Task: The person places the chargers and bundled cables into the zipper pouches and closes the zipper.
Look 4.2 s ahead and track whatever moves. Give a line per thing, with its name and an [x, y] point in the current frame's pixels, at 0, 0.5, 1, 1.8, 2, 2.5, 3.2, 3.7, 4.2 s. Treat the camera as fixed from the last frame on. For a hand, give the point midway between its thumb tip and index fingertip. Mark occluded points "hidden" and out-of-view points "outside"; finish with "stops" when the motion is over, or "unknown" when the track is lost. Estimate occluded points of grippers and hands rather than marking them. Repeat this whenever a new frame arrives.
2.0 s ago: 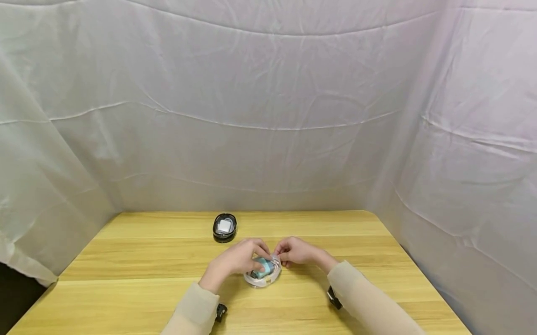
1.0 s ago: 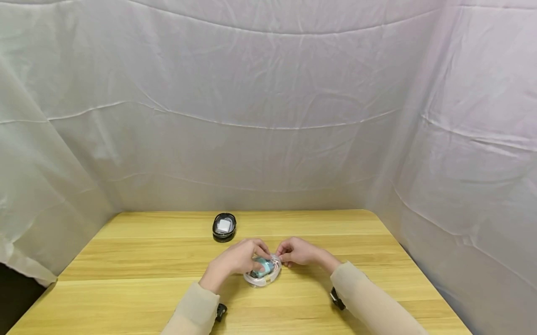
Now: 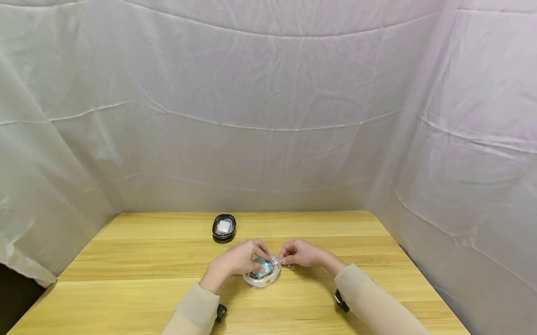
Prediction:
right hand: [283, 263] [284, 263] [285, 265] [286, 267] [286, 268] [287, 269] [287, 273] stops

